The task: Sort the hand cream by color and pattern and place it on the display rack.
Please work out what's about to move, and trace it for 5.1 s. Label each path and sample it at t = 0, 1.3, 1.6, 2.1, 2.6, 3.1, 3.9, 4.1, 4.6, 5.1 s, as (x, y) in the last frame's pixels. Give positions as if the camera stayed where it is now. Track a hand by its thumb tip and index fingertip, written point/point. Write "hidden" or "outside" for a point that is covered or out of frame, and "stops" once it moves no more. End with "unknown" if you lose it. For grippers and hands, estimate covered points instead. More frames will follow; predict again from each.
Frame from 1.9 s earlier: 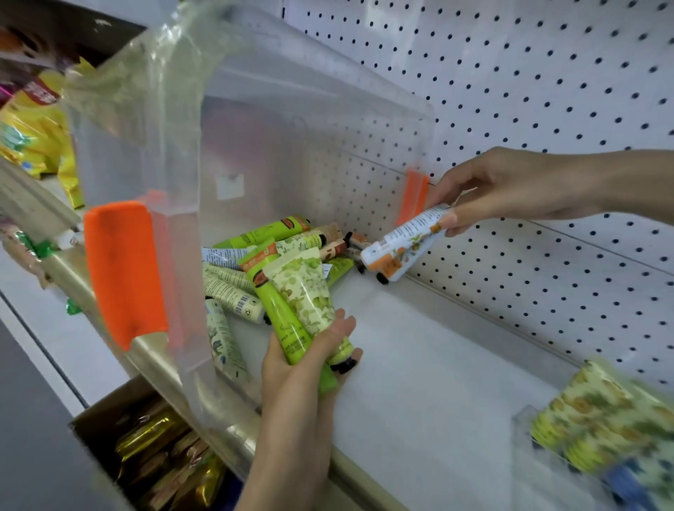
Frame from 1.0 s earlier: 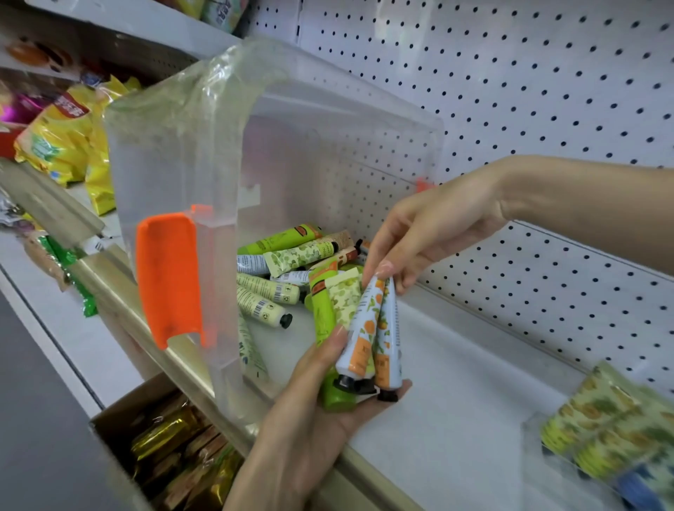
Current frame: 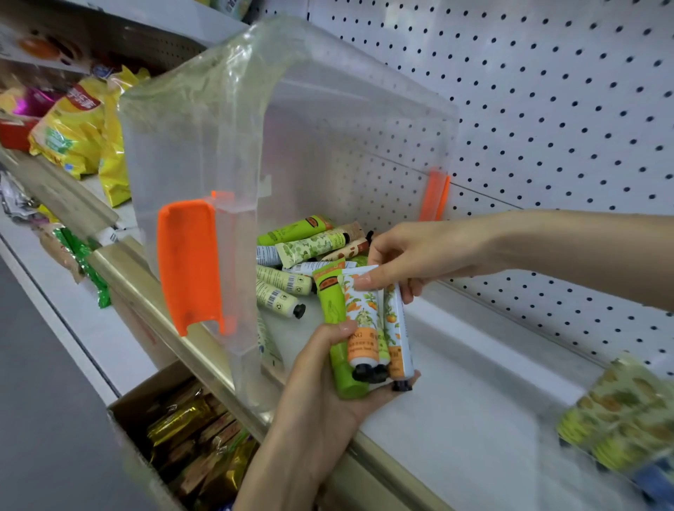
light blue orange-print hand cream tube: (362, 321) (313, 341) (310, 339) (354, 338) outside outside outside outside hidden hidden
light blue orange-print hand cream tube: (397, 335) (390, 325) (386, 324) (447, 337) outside outside hidden hidden hidden hidden
large lime green hand cream tube: (336, 327) (331, 318) (328, 316) (377, 316) outside outside outside outside hidden hidden
pale green leaf-print hand cream tube: hidden (361, 322) (357, 320) (410, 322) outside outside outside hidden hidden hidden
pale green leaf-print hand cream tube: hidden (368, 287) (364, 286) (483, 341) outside outside hidden hidden hidden hidden
pale green leaf-print hand cream tube: (312, 248) (311, 249) (325, 239) (436, 243) outside outside outside outside outside outside
left hand: (377, 335)/(395, 321) (359, 342)/(362, 341) (392, 345)/(382, 325) (441, 352)/(443, 337) outside outside unknown
right hand: (350, 285)/(372, 283) (312, 244)/(317, 241) (325, 242)/(334, 239) (424, 247)/(424, 266) outside unknown

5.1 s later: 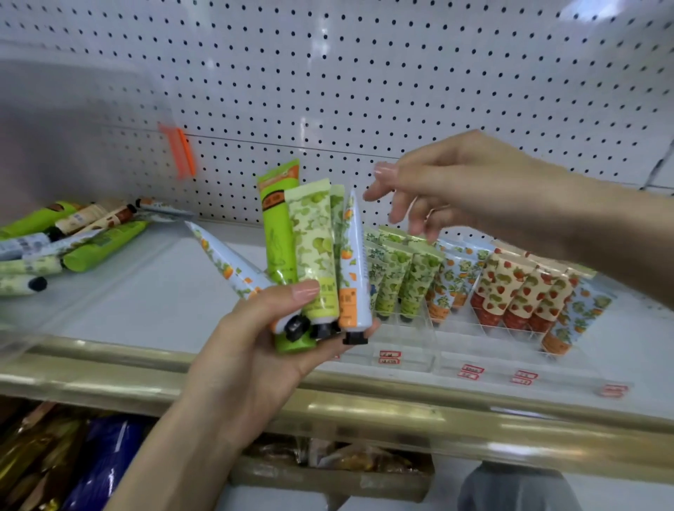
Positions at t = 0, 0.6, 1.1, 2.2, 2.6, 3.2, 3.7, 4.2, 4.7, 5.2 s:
light blue orange-print hand cream tube: (244, 278) (268, 290) (326, 345) hidden hidden (376, 367) (434, 359) (292, 345) (297, 385) (296, 403)
light blue orange-print hand cream tube: (353, 269) (394, 283) (464, 307) (485, 282) (478, 285) (480, 286) (495, 310) stops
large lime green hand cream tube: (280, 248) (305, 265) (369, 335) hidden hidden (418, 356) (474, 343) (343, 325) (372, 375) (344, 378)
pale green leaf-print hand cream tube: (315, 258) (349, 309) (409, 335) hidden hidden (453, 359) (516, 351) (466, 280) (411, 287) (400, 297)
pale green leaf-print hand cream tube: (338, 232) (357, 244) (438, 312) hidden hidden hidden hidden hidden hidden hidden
left hand: (338, 315)/(327, 299) (358, 345)/(351, 319) (443, 404)/(433, 335) unknown
right hand: (371, 172)/(368, 203) (372, 220)/(375, 244) (472, 250)/(454, 250) (490, 242)/(495, 250) (485, 254)/(492, 265) (493, 252)/(488, 250) (512, 305)/(533, 319) (458, 241)/(485, 248) (404, 254)/(426, 262) (391, 267)/(410, 272)

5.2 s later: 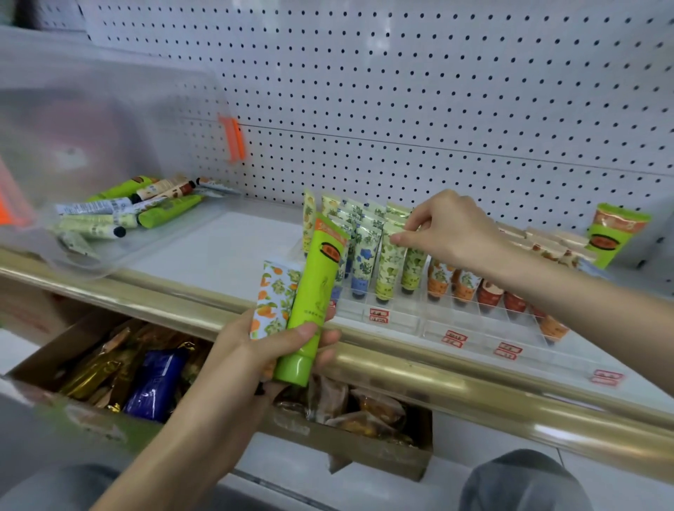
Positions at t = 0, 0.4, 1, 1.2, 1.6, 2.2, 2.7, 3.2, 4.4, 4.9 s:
light blue orange-print hand cream tube: (272, 311) (284, 314) (405, 293) (494, 276) (585, 298) (533, 301) (537, 301) (550, 313) (539, 303) (541, 313)
large lime green hand cream tube: (313, 300) (329, 304) (504, 283) outside outside outside (656, 277) (653, 277) outside outside
light blue orange-print hand cream tube: (555, 325) (555, 325) (555, 325) (555, 325) (555, 325) (555, 325) (555, 325) (555, 325) (577, 302) (570, 302)
left hand: (327, 341)/(328, 311) (325, 336)/(333, 315) (454, 320)/(448, 293) (535, 305)/(535, 274) (603, 292)/(586, 302) (552, 299)/(530, 281) (541, 315)/(532, 296) (566, 326)/(535, 298) (549, 319)/(521, 301) (551, 327)/(527, 313)
right hand: (385, 234)/(402, 240) (388, 233)/(402, 242) (495, 224)/(477, 238) (659, 188)/(635, 199) outside (647, 220)/(648, 234) (620, 232)/(631, 243) (624, 231)/(642, 237) (607, 256)/(613, 264) (591, 270)/(591, 276)

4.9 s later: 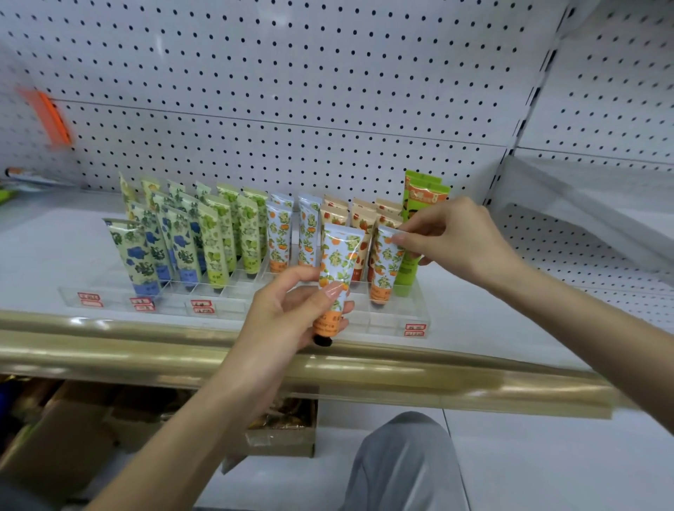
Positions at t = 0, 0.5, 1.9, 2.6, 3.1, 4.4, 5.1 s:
light blue orange-print hand cream tube: (335, 280) (377, 284) (394, 286) hidden hidden hidden hidden
left hand: (336, 293)/(333, 282) (382, 298)/(378, 282) (312, 331)/(309, 282) outside outside outside outside
right hand: (391, 233)/(394, 239) (395, 256)/(400, 254) (382, 217)/(388, 218) outside outside outside outside

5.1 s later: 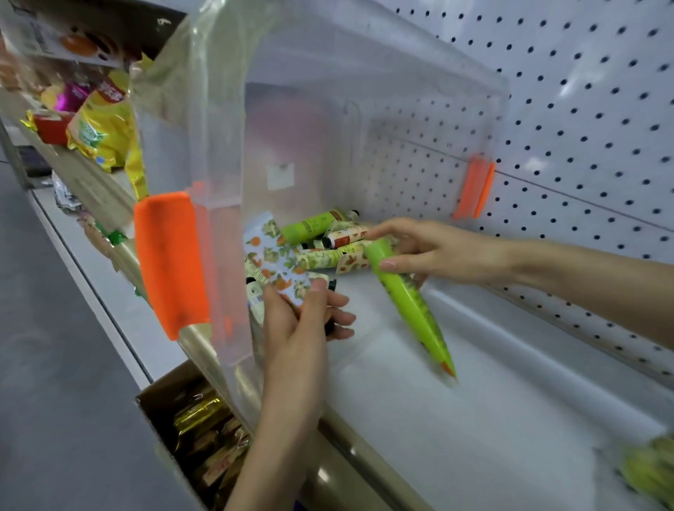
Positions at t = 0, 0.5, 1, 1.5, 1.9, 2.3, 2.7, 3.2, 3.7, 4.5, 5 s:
light blue orange-print hand cream tube: (282, 269) (297, 265) (294, 275) (279, 291) (281, 301) (288, 289) (286, 286) (281, 299) (276, 301) (297, 303) (291, 310)
large lime green hand cream tube: (411, 306) (426, 234) (348, 297) (324, 308) (322, 313) (328, 311) (330, 324) (324, 329) (318, 325) (348, 340) (346, 356)
cream strawberry-print hand cream tube: (356, 259) (356, 259) (356, 259) (360, 257) (375, 259) (372, 270) (343, 299) (327, 295) (324, 296) (362, 320) (340, 324)
light blue orange-print hand cream tube: hidden hidden (413, 253) (413, 253) (413, 253) (413, 253) (413, 253) (413, 253) (410, 269) (458, 272) (362, 321)
light blue orange-print hand cream tube: hidden hidden (428, 247) (428, 247) (428, 247) (428, 247) (428, 247) (428, 247) (433, 273) (507, 269) (394, 325)
left hand: (315, 275)/(317, 285) (325, 268)/(335, 266) (354, 278)/(346, 255) (335, 283)/(325, 263) (327, 287)/(319, 266) (343, 279)/(338, 260) (355, 293)/(344, 276) (333, 281)/(322, 265) (330, 283)/(319, 269) (368, 301)/(362, 288) (374, 301)/(367, 281)
right hand: (377, 266)/(362, 246) (488, 230)/(461, 235) (375, 336)/(362, 301) (365, 258)/(361, 243) (366, 253)/(374, 252) (381, 246)/(369, 242) (343, 239)/(344, 250) (397, 241)/(410, 225) (396, 269)/(408, 259) (482, 280)/(439, 234) (380, 331)/(372, 265)

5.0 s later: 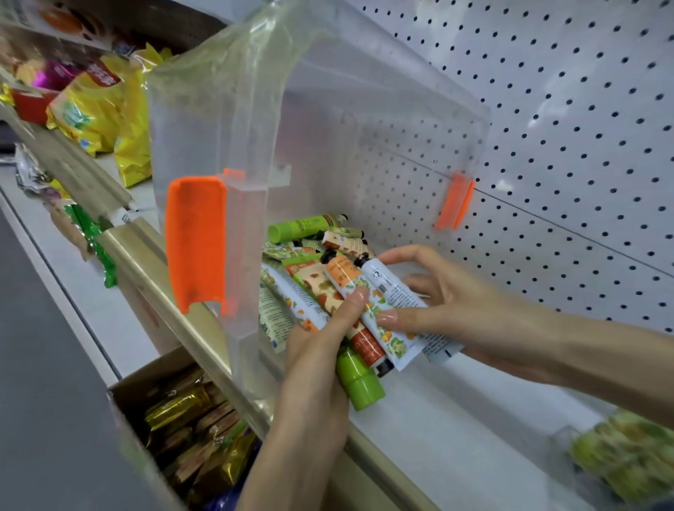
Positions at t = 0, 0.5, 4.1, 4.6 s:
light blue orange-print hand cream tube: (296, 300) (326, 301) hidden hidden
large lime green hand cream tube: (339, 348) (370, 352) hidden hidden
cream strawberry-print hand cream tube: (342, 314) (390, 342) hidden hidden
light blue orange-print hand cream tube: (371, 308) (408, 321) hidden hidden
light blue orange-print hand cream tube: (409, 306) (477, 337) hidden hidden
left hand: (373, 295)/(362, 279) (410, 296)/(407, 280) unknown
right hand: (375, 323)/(368, 264) (416, 317)/(395, 266) outside outside

